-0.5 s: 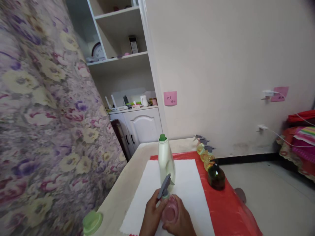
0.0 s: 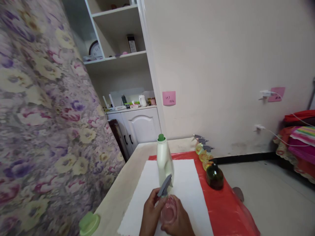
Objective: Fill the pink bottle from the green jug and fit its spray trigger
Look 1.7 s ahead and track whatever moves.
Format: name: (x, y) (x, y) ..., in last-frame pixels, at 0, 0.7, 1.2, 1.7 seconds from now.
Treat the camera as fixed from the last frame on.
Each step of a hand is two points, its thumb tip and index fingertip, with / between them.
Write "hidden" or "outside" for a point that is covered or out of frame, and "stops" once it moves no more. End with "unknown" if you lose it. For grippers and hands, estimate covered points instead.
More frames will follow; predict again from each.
left hand: (167, 197)/(165, 189) (165, 199)/(164, 190) (168, 198)/(165, 198) (165, 199)/(167, 193)

